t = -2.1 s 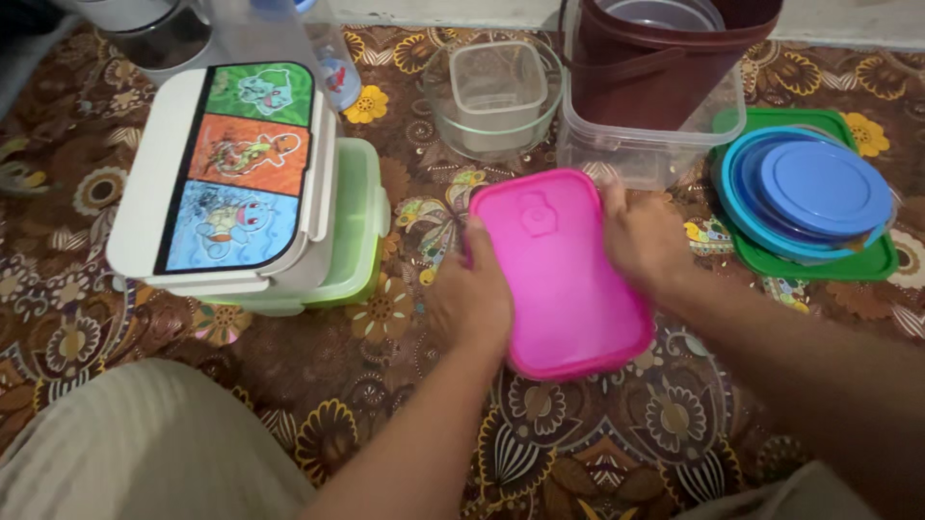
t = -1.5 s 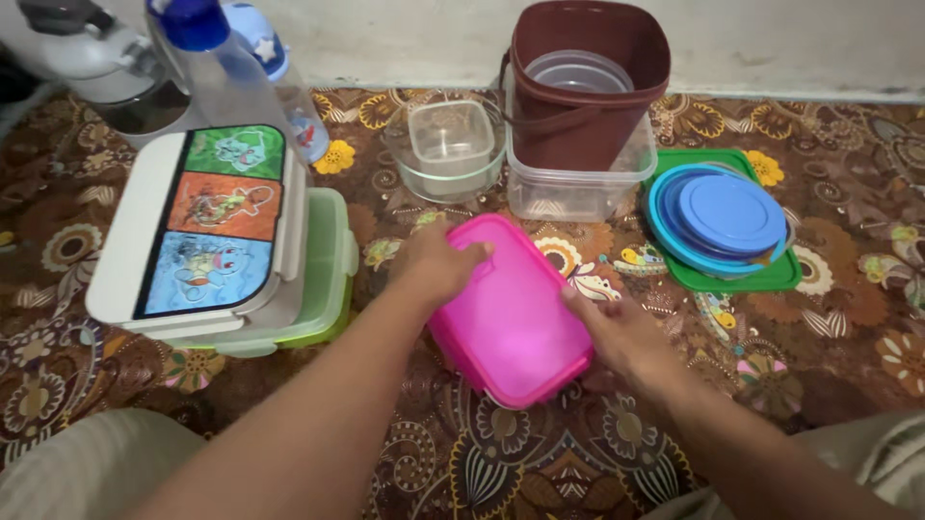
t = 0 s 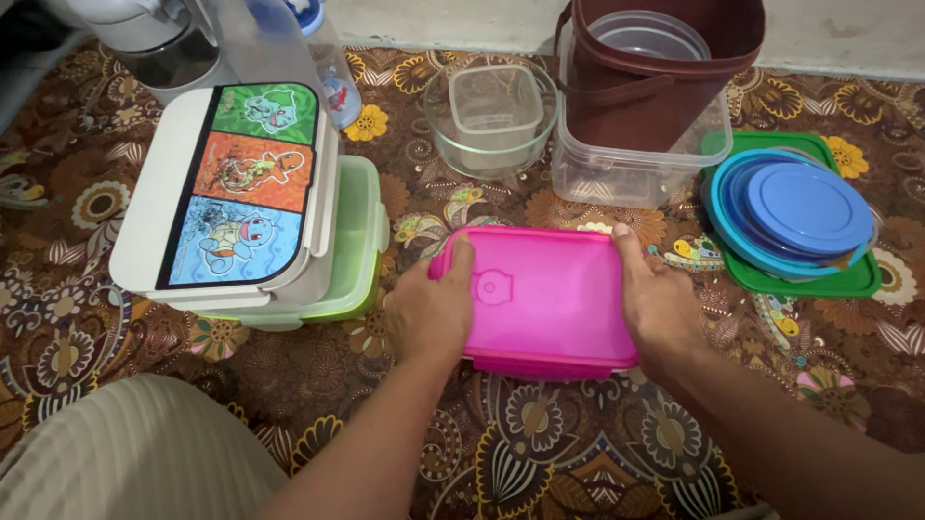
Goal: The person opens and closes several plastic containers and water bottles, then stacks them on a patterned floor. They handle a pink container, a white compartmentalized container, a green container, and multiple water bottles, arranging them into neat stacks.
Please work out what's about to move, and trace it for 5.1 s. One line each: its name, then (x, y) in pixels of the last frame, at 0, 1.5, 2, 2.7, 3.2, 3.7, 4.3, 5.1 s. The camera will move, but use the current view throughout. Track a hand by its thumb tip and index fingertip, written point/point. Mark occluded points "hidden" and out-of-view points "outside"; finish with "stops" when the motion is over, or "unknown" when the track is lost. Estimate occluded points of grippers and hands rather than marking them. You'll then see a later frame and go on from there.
pink translucent lid: (539, 299) (583, 287) (661, 252) outside outside outside outside (913, 229)
left hand: (465, 242)/(443, 271) (490, 201)/(459, 211) (545, 169)/(489, 168) outside/(865, 175) outside/(918, 186) outside outside (495, 119)/(494, 105)
right hand: (624, 228)/(628, 287) (693, 264)/(668, 266) (795, 242)/(765, 237) outside outside outside outside (628, 186)/(616, 169)

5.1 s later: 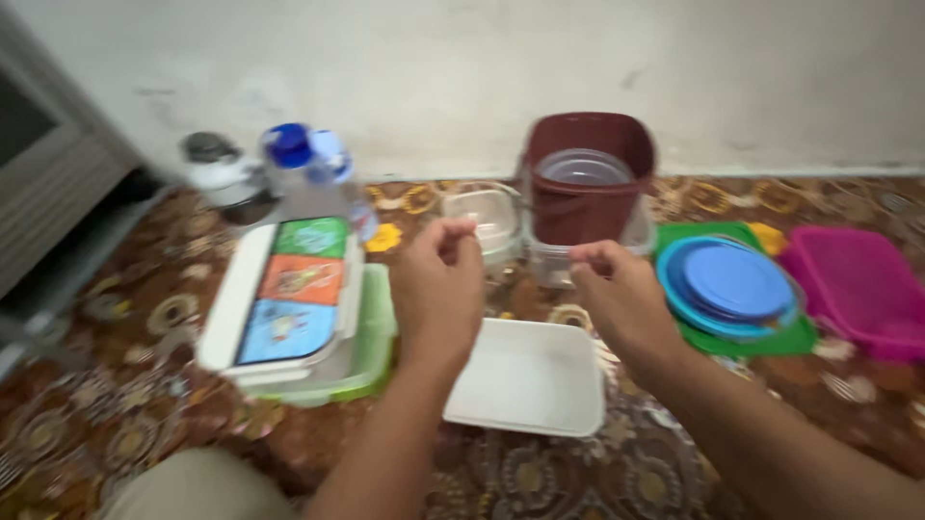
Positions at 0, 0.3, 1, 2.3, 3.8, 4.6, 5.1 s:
white lid with cartoon print: (282, 293) (282, 293) (310, 298) (518, 339) (528, 342) (513, 345) (522, 328)
white compartment container: (293, 329) (293, 329) (332, 337) (523, 365) (526, 370) (512, 374) (530, 368)
left hand: (469, 234)/(469, 224) (276, 233)/(255, 221) (263, 291)/(270, 303) (448, 277)/(430, 310) (441, 299)/(419, 325) (466, 269)/(463, 287) (443, 304)/(428, 330)
right hand: (576, 270)/(569, 259) (420, 266)/(421, 265) (350, 287)/(351, 303) (560, 274)/(565, 300) (538, 255)/(554, 291) (608, 333)/(590, 350) (568, 263)/(565, 276)

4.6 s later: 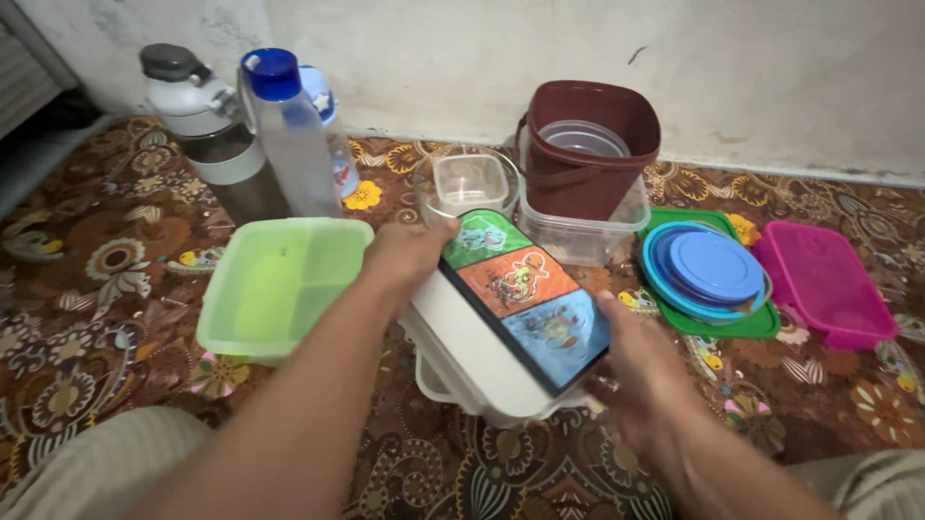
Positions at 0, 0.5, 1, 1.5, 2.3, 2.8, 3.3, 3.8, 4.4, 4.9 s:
white lid with cartoon print: (502, 308) (512, 290) (513, 308) (512, 303) (510, 310) (513, 317) (516, 313) (519, 311) (522, 297) (523, 309)
white compartment container: (494, 339) (515, 333) (515, 345) (514, 343) (511, 348) stops
left hand: (456, 225)/(447, 247) (431, 259)/(408, 289) (435, 255)/(416, 300) (434, 248)/(416, 285) (434, 255)/(418, 294) (436, 267)/(405, 315) (435, 265)/(395, 318) (428, 260)/(388, 301) (420, 248)/(408, 290) (430, 249)/(419, 287)
right hand: (603, 297)/(582, 315) (565, 225)/(558, 239) (576, 242)/(588, 279) (576, 236)/(573, 272) (575, 244)/(583, 276) (585, 263)/(593, 297) (584, 262)/(597, 296) (583, 265)/(606, 299) (580, 257)/(597, 286) (580, 257)/(599, 283)

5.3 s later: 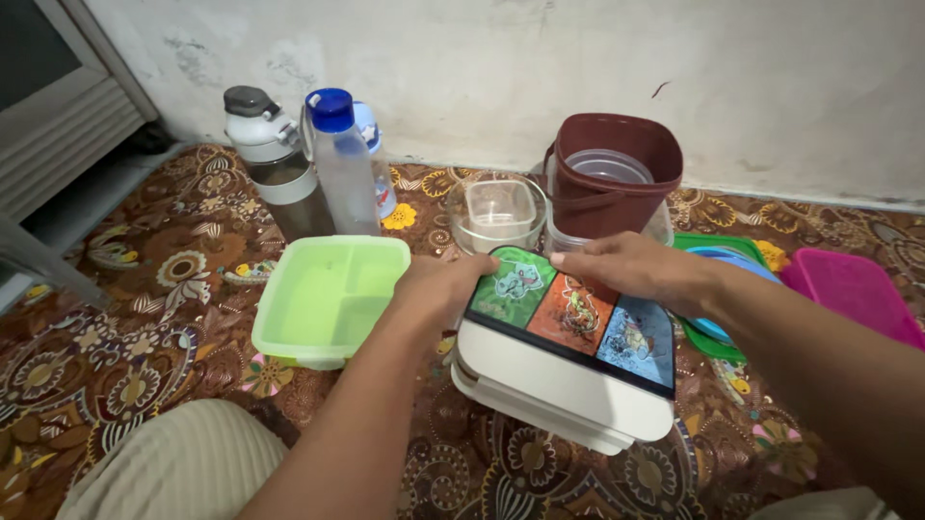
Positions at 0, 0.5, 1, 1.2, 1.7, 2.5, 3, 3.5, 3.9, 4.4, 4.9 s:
white lid with cartoon print: (567, 339) (562, 344) (563, 344) (562, 344) (572, 329) (750, 249) (872, 288) (888, 274) (856, 290) (853, 292) (863, 300)
white compartment container: (556, 368) (553, 370) (555, 365) (555, 365) (595, 275) stops
left hand: (493, 263)/(473, 288) (491, 270)/(468, 295) (488, 281)/(480, 300) (488, 280)/(477, 296) (507, 251)/(498, 262) (770, 110)/(744, 132) (885, 190)/(792, 158) (916, 285)/(855, 258) (898, 299)/(847, 293) (914, 281)/(884, 296) (703, 186)/(692, 176)
right hand: (551, 258)/(563, 285) (554, 261)/(572, 291) (555, 263)/(582, 286) (555, 266)/(579, 283) (580, 242)/(601, 275) outside/(867, 230) outside outside (919, 322)/(903, 325) (915, 328)/(910, 338) (760, 224)/(759, 215)

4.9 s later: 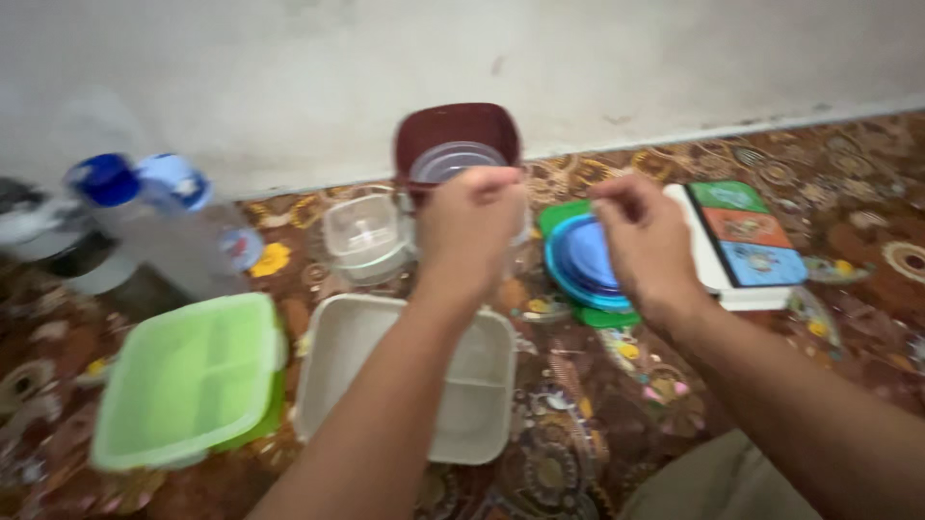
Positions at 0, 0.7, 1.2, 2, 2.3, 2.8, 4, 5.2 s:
shallow white container: (373, 457) (373, 457) (373, 426) (281, 390) (310, 378) (328, 358) (303, 474) (303, 474)
white compartment container: (408, 378) (439, 344) (536, 316) (391, 449) (378, 391) (376, 436) stops
green lunch box with translucent lid: (192, 383) (192, 383) (192, 383) (192, 383) (192, 383) (192, 383) (199, 377) (203, 310)
left hand: (517, 189)/(513, 177) (317, 393)/(313, 409) (321, 413)/(315, 403) (270, 292)/(264, 291) (295, 299)/(288, 296) (313, 289)/(302, 285) (136, 376)/(104, 382) (80, 330)/(128, 343)
right hand: (595, 207)/(596, 197) (514, 296)/(499, 284) (604, 295)/(602, 284) (432, 380)/(439, 374) (427, 386)/(440, 372) (430, 333)/(427, 347) (170, 329)/(195, 331) (217, 244)/(248, 232)

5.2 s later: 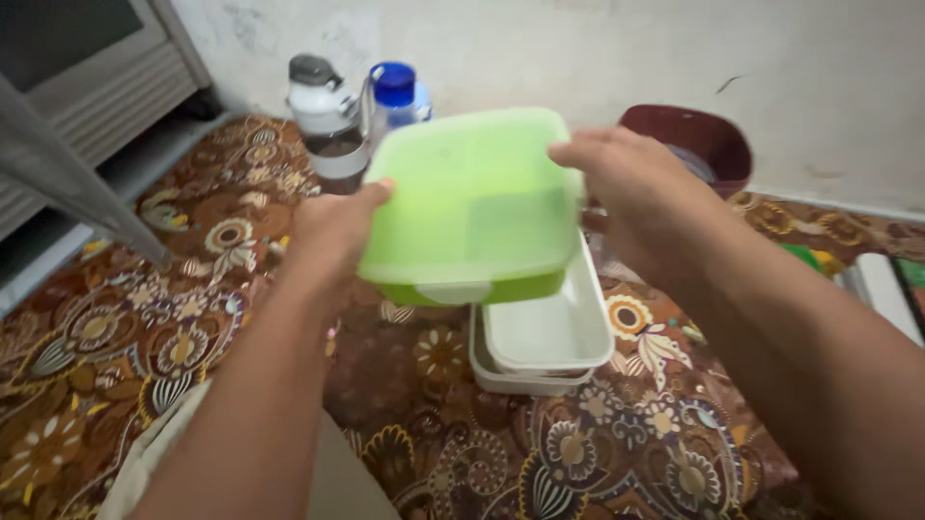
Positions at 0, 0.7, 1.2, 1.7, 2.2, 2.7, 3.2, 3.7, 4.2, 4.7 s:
green lunch box with translucent lid: (471, 207) (562, 266) (555, 278) (558, 280) (554, 280) (547, 275) (559, 288) (561, 284) stops
left hand: (383, 188)/(389, 215) (496, 245)/(477, 256) (493, 224)/(452, 253) (492, 219)/(479, 244) (479, 252)/(441, 271) (489, 283)/(447, 308) (485, 253)/(453, 261) (485, 250)/(467, 297) (485, 248)/(464, 277) (465, 250)/(448, 276)
right hand: (555, 148)/(551, 150) (644, 233)/(638, 220) (641, 225)/(624, 248) (635, 211)/(629, 253) (644, 220)/(634, 266) (596, 187)/(601, 188) (629, 215)/(620, 247) (627, 208)/(626, 250) (641, 212)/(626, 243) (649, 208)/(650, 247)

